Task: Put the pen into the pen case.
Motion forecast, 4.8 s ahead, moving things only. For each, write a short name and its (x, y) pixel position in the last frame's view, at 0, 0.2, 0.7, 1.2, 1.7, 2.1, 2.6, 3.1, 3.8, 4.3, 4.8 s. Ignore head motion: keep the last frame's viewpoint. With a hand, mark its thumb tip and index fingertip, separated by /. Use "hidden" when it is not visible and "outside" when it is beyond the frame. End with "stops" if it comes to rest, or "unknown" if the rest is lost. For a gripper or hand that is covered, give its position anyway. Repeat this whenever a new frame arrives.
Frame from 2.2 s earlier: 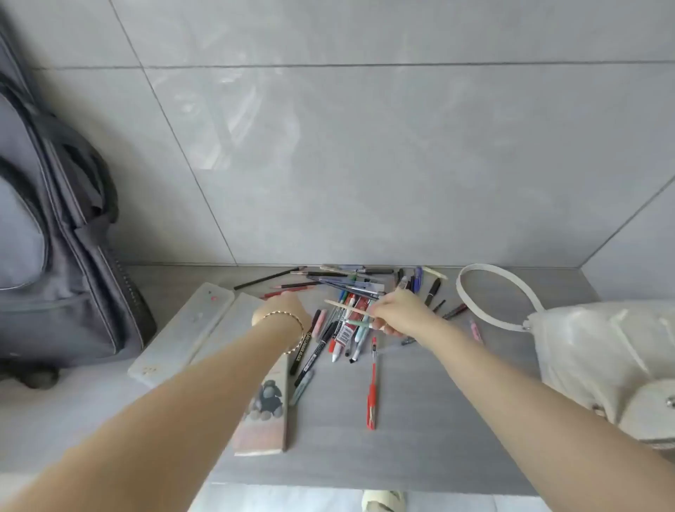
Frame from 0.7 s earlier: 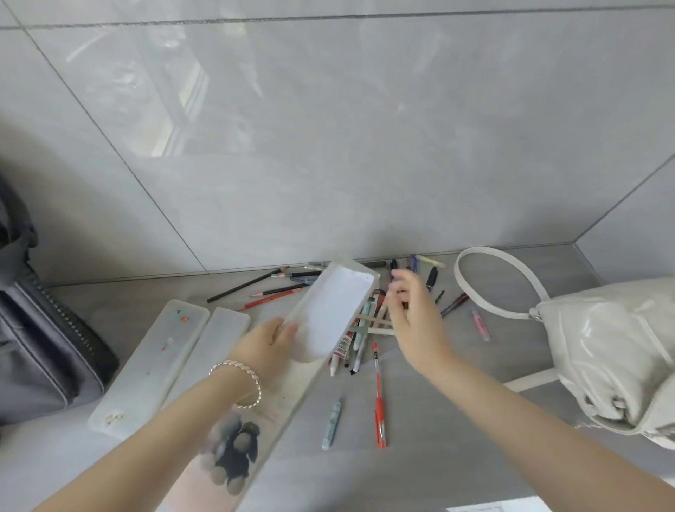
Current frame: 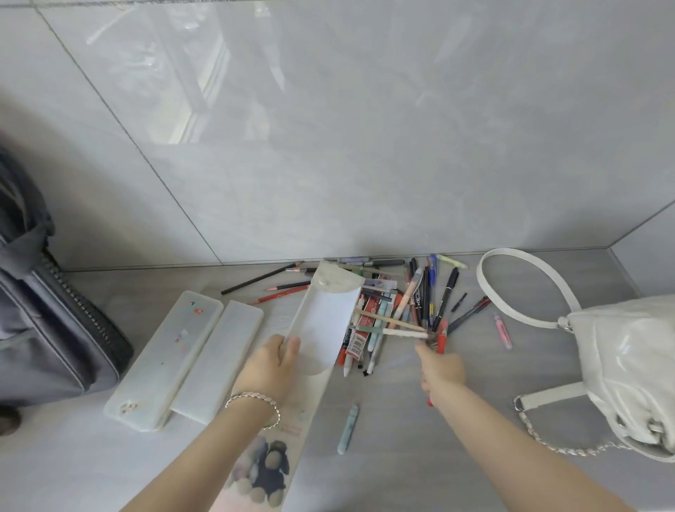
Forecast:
pen case with plush toy print: (293, 391) (300, 392) (316, 398) (335, 400) (329, 374) (331, 366) (327, 366) (326, 373) (339, 385) (320, 357) (310, 358)
red gel pen: (438, 359) (438, 344) (443, 293) (375, 348) (362, 331) (364, 327) (360, 330) (359, 331) (370, 361) (359, 318) (345, 323)
clear grey pen: (406, 359) (400, 357) (415, 323) (371, 327) (361, 319) (362, 315) (358, 318) (357, 319) hidden hidden hidden
dark pen with red accent: (467, 316) (467, 316) (467, 316) (467, 316) (454, 319) (461, 300) (458, 287) (445, 283) (369, 335) (352, 313) (337, 317)
black marker pen: (445, 297) (445, 297) (445, 297) (445, 297) (445, 297) (445, 297) (446, 287) (435, 286) (369, 322) (343, 309) (328, 313)
blue capped pen: (432, 285) (432, 285) (432, 285) (432, 285) (432, 285) (432, 285) (432, 285) (432, 285) (432, 285) (434, 287) (437, 314)
left hand: (293, 334)/(288, 360) (300, 333)/(295, 358) (319, 343)/(309, 371) (338, 332)/(332, 362) (322, 320)/(319, 349) (325, 316)/(323, 342) (322, 319)/(322, 343) (321, 322)/(317, 348) (338, 325)/(331, 353) (318, 304)/(313, 334) (303, 311)/(298, 340)
right hand: (420, 342)/(429, 364) (414, 338)/(412, 356) (428, 284)/(421, 275) (355, 315)/(362, 282) (463, 308)/(474, 299) (448, 303)/(463, 296) (447, 273)/(450, 290) (431, 274)/(428, 292) (358, 311)/(366, 268) (435, 273)/(440, 269) (414, 297)/(423, 304)

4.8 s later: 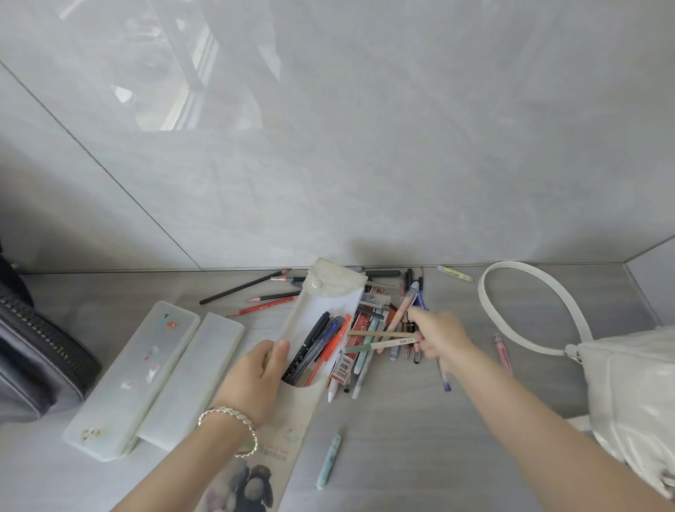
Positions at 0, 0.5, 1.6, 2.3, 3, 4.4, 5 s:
pen case with plush toy print: (287, 393) (267, 403) (278, 410) (277, 413) (282, 431) (264, 422) (264, 430)
red gel pen: (329, 348) (311, 353) (324, 351) (318, 350) (328, 372) (312, 349) (314, 361)
dark pen with red accent: (320, 346) (298, 354) (309, 354) (303, 353) (314, 376) hidden hidden
black marker pen: (307, 346) (287, 353) (300, 355) (291, 353) (303, 374) hidden hidden
blue capped pen: (432, 340) (407, 365) (296, 344) (285, 343) (297, 356) (271, 339) (275, 349)
cream pen: (385, 344) (384, 368) (283, 332) (276, 330) (287, 350) hidden hidden
peach pen: (400, 314) (400, 314) (395, 321) (388, 317) (411, 325) (292, 359) (295, 367)
light blue pen: (364, 359) (364, 359) (364, 359) (361, 351) (380, 341) (269, 367) (269, 379)
red and clear refill packet: (352, 346) (352, 346) (352, 346) (352, 346) (352, 346) (354, 340) (401, 340)
natural wood pencil: (382, 334) (366, 346) (380, 406) stops
left hand: (282, 336)/(274, 371) (262, 343)/(252, 380) (274, 345)/(274, 376) (266, 346)/(272, 378) (276, 362)/(276, 397) (250, 353)/(255, 383) (253, 360)/(258, 392)
right hand: (408, 317)/(417, 327) (395, 339)/(387, 349) (396, 281)/(402, 272) (364, 330)/(369, 336) (375, 300)/(379, 314) (360, 326)/(365, 342) (390, 315)/(388, 338)

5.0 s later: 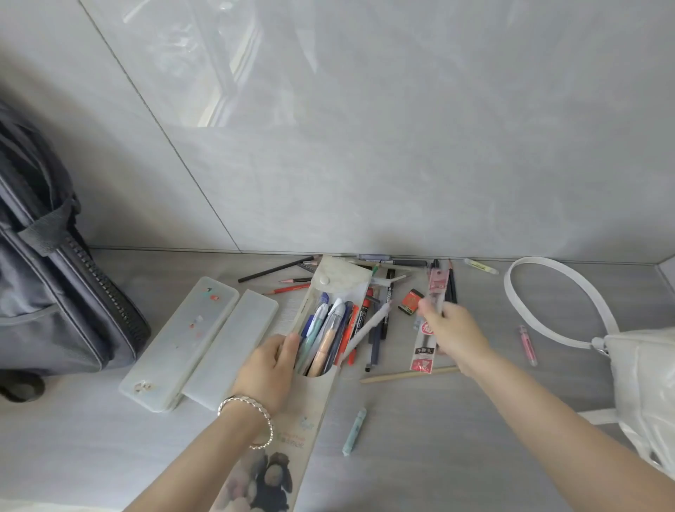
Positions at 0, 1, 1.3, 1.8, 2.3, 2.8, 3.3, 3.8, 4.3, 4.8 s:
pen case with plush toy print: (301, 391) (331, 404) (333, 392) (322, 376) (321, 385) (332, 404) (332, 411) (335, 417) (329, 405) (340, 399)
red gel pen: (347, 333) (378, 374) (379, 350) (367, 331) (370, 337) hidden hidden hidden hidden hidden
peach pen: (327, 340) (360, 371) (359, 358) (349, 338) (350, 344) (349, 356) (358, 359) (360, 367) (355, 357) (364, 354)
light blue pen: (311, 338) hidden hidden hidden hidden hidden (346, 362) (348, 372) (342, 359) (353, 355)
red and clear refill packet: (429, 320) (354, 350) (353, 334) (334, 324) (335, 331) (348, 329) (350, 329) (355, 331) (348, 319) (353, 323)
bunch of black and red pens: (437, 293) (437, 293) (436, 293) (436, 294) (442, 275) (384, 343) (375, 366) (375, 380) (376, 356) (384, 356)
left hand: (292, 327)/(294, 357) (322, 332)/(326, 360) (316, 330)/(323, 358) (304, 316)/(306, 351) (305, 322)/(314, 358) (318, 333)/(326, 361) (315, 334)/(328, 364) (320, 340)/(328, 359) (311, 327)/(326, 356) (323, 328)/(336, 362)
right hand: (418, 297)/(415, 319) (367, 314)/(366, 309) (410, 271)/(404, 274) (427, 297)/(443, 280) (444, 248)/(431, 270) (363, 332)/(380, 294) (388, 319)/(374, 306) (386, 306)/(386, 326) (416, 316)/(392, 304) (373, 323)/(417, 292)

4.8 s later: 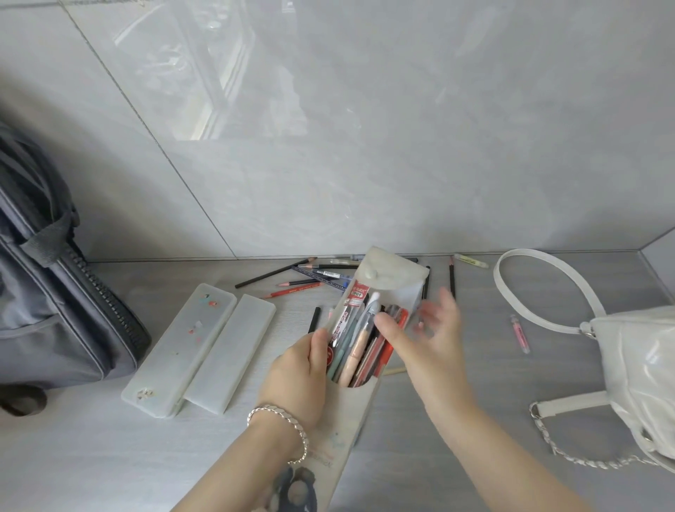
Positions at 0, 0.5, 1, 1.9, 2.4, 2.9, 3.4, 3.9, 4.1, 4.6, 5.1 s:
pen case with plush toy print: (337, 391) (344, 392) (358, 355) (330, 368) (334, 379) (327, 360) (335, 376) (329, 376) (329, 362) (380, 358) (301, 376)
peach pen: (359, 346) (372, 362) (405, 342) hidden hidden hidden hidden hidden hidden hidden hidden
red and clear refill packet: (346, 317) (371, 314) (411, 301) hidden hidden hidden hidden hidden hidden hidden hidden
bunch of black and red pens: (378, 346) (390, 360) hidden hidden hidden hidden hidden hidden hidden hidden hidden
left hand: (318, 323)/(332, 355) (349, 329)/(350, 328) (344, 410)/(311, 347) (318, 413)/(313, 335) (303, 413)/(325, 342) (296, 354)/(332, 324) (292, 369)/(331, 341) (302, 390)/(318, 341) (341, 407)/(310, 352) (261, 349)/(241, 331) (245, 357)/(223, 362)
right hand: (364, 314)/(406, 284) (369, 312)/(380, 304) (397, 310)/(409, 307) (406, 361)/(396, 324) (390, 379)/(390, 375) (401, 358)/(396, 358) (381, 391)/(376, 345) (361, 379)/(361, 363) (374, 314)/(385, 285) (382, 336)/(386, 332) (299, 351)/(310, 355)

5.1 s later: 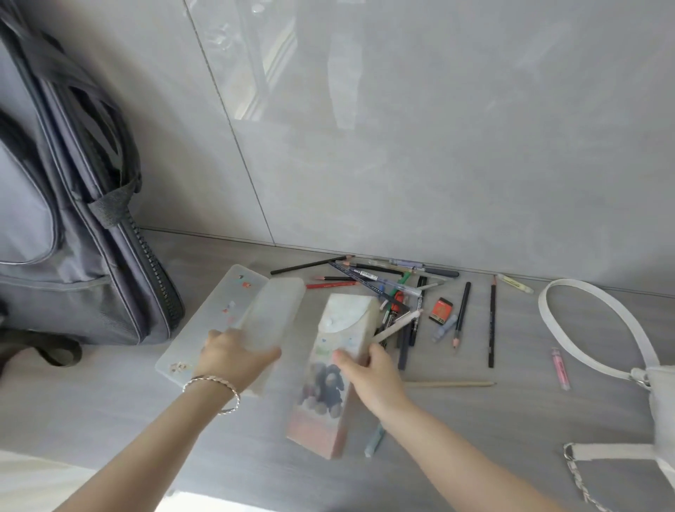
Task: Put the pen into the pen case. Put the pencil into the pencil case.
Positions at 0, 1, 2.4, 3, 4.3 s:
pen case with plush toy print: (333, 375) (244, 352) stops
plain translucent pencil case: (262, 333) (417, 382) (405, 340) (409, 332) (360, 321)
natural wood pencil: (448, 384) (448, 384) (502, 301) (415, 328) (368, 326)
black pencil with red tip: (491, 322) (491, 322) (496, 318) (406, 330) (373, 330)
short black charcoal pencil: (462, 315) (462, 315) (462, 315) (462, 315) (449, 333)
left hand: (279, 346)/(255, 347) (394, 395)/(406, 396) (398, 355)/(375, 340) (392, 343)/(397, 349) (349, 331)/(341, 330)
right hand: (335, 350)/(344, 355) (466, 310)/(419, 319) (487, 319)/(493, 315) (389, 356)/(404, 316) (430, 311)/(424, 344)

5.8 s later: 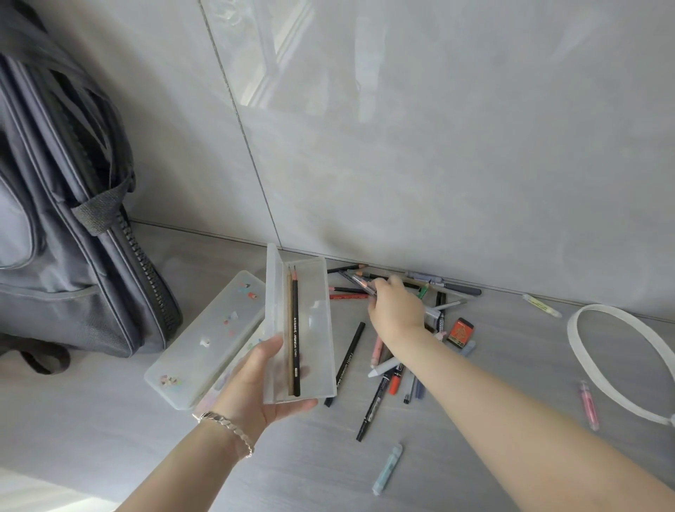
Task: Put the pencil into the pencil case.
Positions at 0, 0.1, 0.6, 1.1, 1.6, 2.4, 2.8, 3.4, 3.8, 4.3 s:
plain translucent pencil case: (301, 329) (299, 325) (312, 321) (343, 334) (347, 340) (300, 296) (294, 297) (300, 305) (297, 306) (319, 329)
natural wood pencil: (290, 330) (287, 328) (300, 325) (333, 337) (341, 343) (287, 299) (280, 301) (287, 308) (283, 309) (306, 331)
black pencil with red tip: (295, 331) (293, 328) (307, 326) (340, 338) (347, 345) (292, 301) (286, 301) (292, 309) (289, 310) (312, 333)
short black charcoal pencil: (369, 288) (366, 285) (384, 306) (414, 304) (368, 346) (302, 305) (296, 306) (304, 314) (300, 316) (323, 341)
dark navy pencil: (385, 281) (383, 280) (381, 287) (349, 337) (356, 340) (296, 298) (291, 300) (298, 308) (294, 308) (318, 331)
long black pencil: (335, 270) (335, 270) (335, 270) (335, 270) (335, 270) (332, 264) (328, 252) (381, 255) (379, 274) (407, 241)
left hand: (288, 340)/(296, 335) (290, 332)/(296, 330) (305, 327)/(309, 326) (338, 342)/(345, 340) (347, 344)/(345, 348) (292, 297)/(290, 298) (279, 300)/(279, 299) (288, 309)/(287, 307) (283, 310)/(282, 311) (310, 333)/(307, 330)
right hand: (376, 297)/(376, 289) (373, 299)/(373, 290) (379, 298)/(363, 290) (393, 289)/(380, 280) (353, 350)/(358, 315) (355, 271)/(341, 264) (351, 266)/(348, 263) (373, 255)/(381, 262) (391, 281)/(378, 274) (398, 241)/(398, 234)

